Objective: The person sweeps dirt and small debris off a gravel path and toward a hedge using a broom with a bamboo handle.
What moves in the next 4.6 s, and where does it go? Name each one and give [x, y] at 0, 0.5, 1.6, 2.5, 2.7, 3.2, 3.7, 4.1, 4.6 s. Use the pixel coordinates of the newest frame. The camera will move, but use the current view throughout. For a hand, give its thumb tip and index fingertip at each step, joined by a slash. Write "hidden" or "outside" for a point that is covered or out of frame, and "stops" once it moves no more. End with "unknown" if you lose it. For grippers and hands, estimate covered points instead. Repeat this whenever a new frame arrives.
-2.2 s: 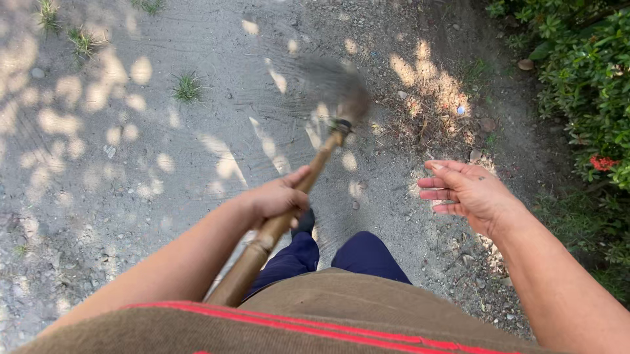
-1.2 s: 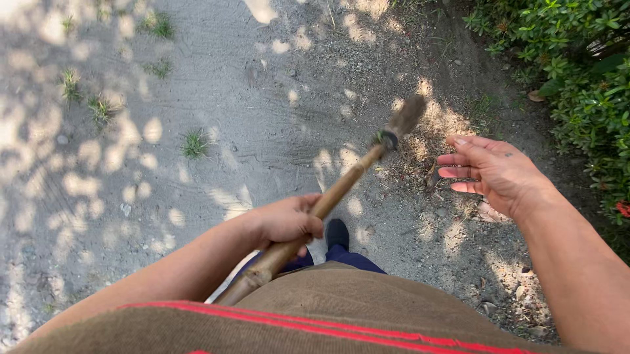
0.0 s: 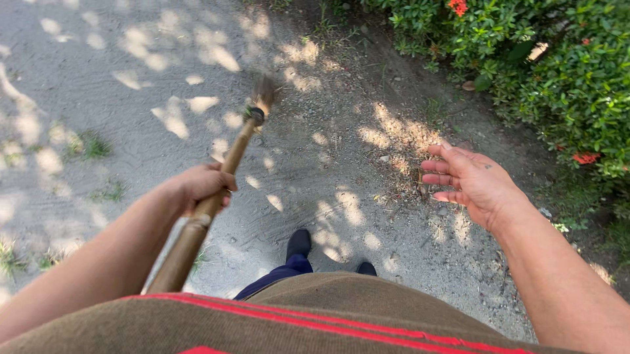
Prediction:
bamboo-handled broom: [227, 171] [306, 137] [342, 89] [383, 251] [416, 311] outside outside outside outside
left hand: [239, 189]/[236, 176] [306, 158]/[307, 137] [351, 100]/[345, 97] [366, 271]/[381, 258] [396, 325]/[409, 303] outside outside outside outside
right hand: [442, 149]/[428, 153] [463, 130]/[450, 137] [542, 131]/[525, 134] [401, 280]/[384, 271] [424, 298]/[400, 282] outside outside outside outside

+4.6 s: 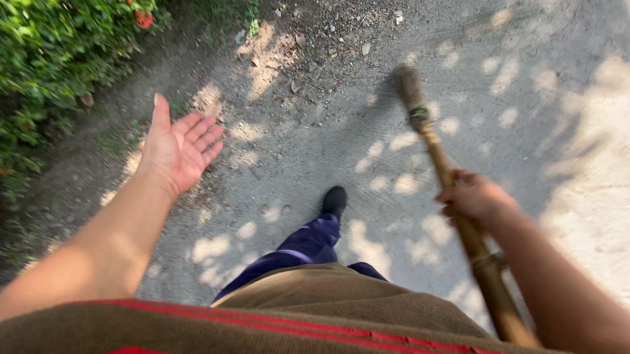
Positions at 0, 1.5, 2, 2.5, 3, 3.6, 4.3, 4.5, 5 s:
bamboo-handled broom: [453, 195] outside outside outside outside outside outside [493, 10] [505, 104]
left hand: [155, 93]/[201, 113] outside/[326, 1] outside outside outside outside outside/[325, 29] [290, 17]/[297, 48] [201, 174]/[228, 174]
right hand: [436, 204]/[445, 179] outside [574, 6]/outside outside outside outside outside [516, 24]/[482, 7] [524, 132]/[508, 105]

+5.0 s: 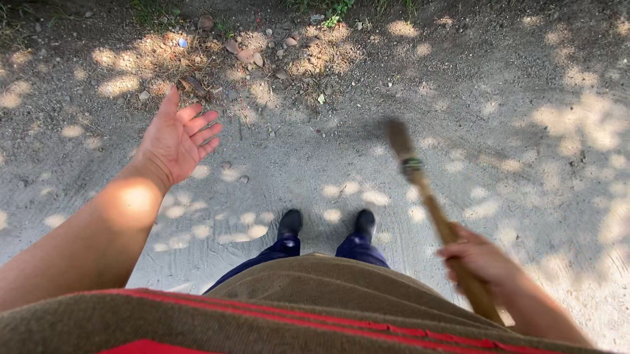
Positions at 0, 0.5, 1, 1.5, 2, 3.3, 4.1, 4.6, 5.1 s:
bamboo-handled broom: [441, 221] [422, 213] [335, 194] [496, 166] [464, 106] [536, 36] [600, 5] [585, 14] [563, 16]
left hand: [173, 87]/[201, 107] [165, 77]/[199, 101] [141, 77]/[180, 99] [185, 48]/[213, 76] outside/[325, 5] outside outside outside outside
right hand: [436, 251]/[444, 225] [412, 232]/[423, 204] [331, 213]/[344, 179] [476, 169]/[483, 150] [469, 122]/[461, 94] [534, 47]/[531, 30] [610, 21]/[594, 6] [599, 30]/[578, 21] [580, 28]/[562, 18]

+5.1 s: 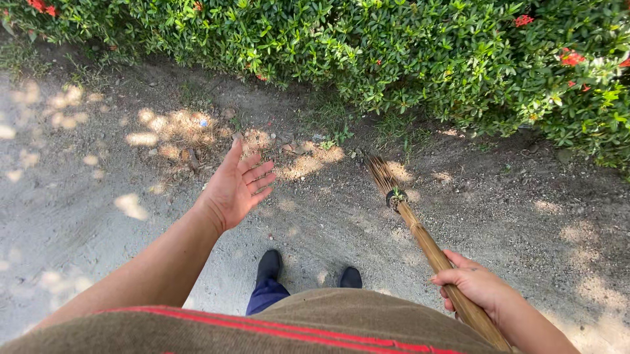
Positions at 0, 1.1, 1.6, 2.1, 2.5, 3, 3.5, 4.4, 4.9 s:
bamboo-handled broom: [432, 253] [366, 228] [444, 202] [381, 199] [377, 183] [375, 154] [259, 180] [222, 283] outside
left hand: [235, 140]/[259, 158] [186, 149]/[217, 163] [148, 182]/[187, 192] [166, 146]/[200, 160] [114, 181]/[155, 192] [105, 164]/[149, 175] [53, 172]/[106, 183] [63, 191]/[120, 199] [7, 284]/[81, 276]
right hand: [434, 278]/[441, 252] [369, 253]/[374, 223] [430, 214]/[430, 200] [373, 212]/[378, 184] [363, 190]/[368, 166] [358, 162]/[363, 140] [255, 198]/[273, 173] [203, 313]/[234, 264] outside

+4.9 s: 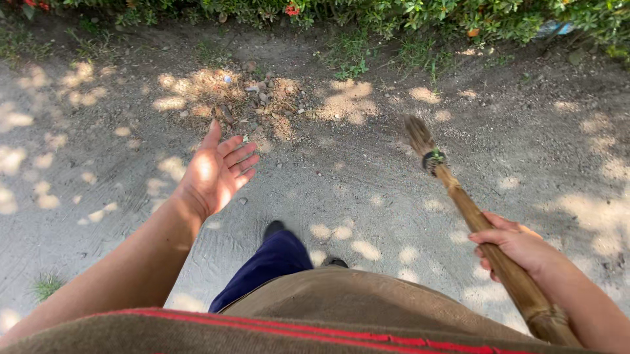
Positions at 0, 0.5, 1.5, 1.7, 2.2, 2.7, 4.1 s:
bamboo-handled broom: [477, 222] [331, 189] [229, 225] [210, 198] [303, 224] [235, 192] [450, 141]
left hand: [213, 121]/[241, 139] [116, 121]/[157, 141] [123, 84]/[165, 111] [131, 74]/[172, 101] [111, 61]/[153, 91] [130, 53]/[172, 85] [218, 30]/[234, 67]
right hand: [468, 234]/[476, 213] [319, 194]/[333, 175] [212, 262]/[251, 243] [191, 236]/[230, 206] [280, 225]/[311, 211] [215, 214]/[253, 189] [427, 137]/[436, 137]

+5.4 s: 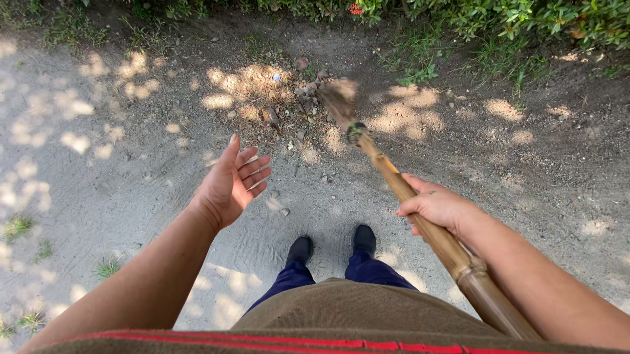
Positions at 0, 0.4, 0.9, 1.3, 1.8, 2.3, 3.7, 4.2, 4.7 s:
bamboo-handled broom: [413, 205] [469, 207] [334, 234] [270, 249] outside [177, 296] [41, 218] outside outside
left hand: [232, 136]/[256, 149] [188, 159]/[223, 165] [113, 190]/[160, 190] [32, 289]/[97, 264] outside outside outside outside outside
right hand: [396, 210]/[404, 173] [447, 217]/[456, 183] [324, 261]/[345, 218] [267, 283]/[283, 236] outside/[190, 333] [177, 331]/[197, 280] [22, 241]/[62, 207] outside outside

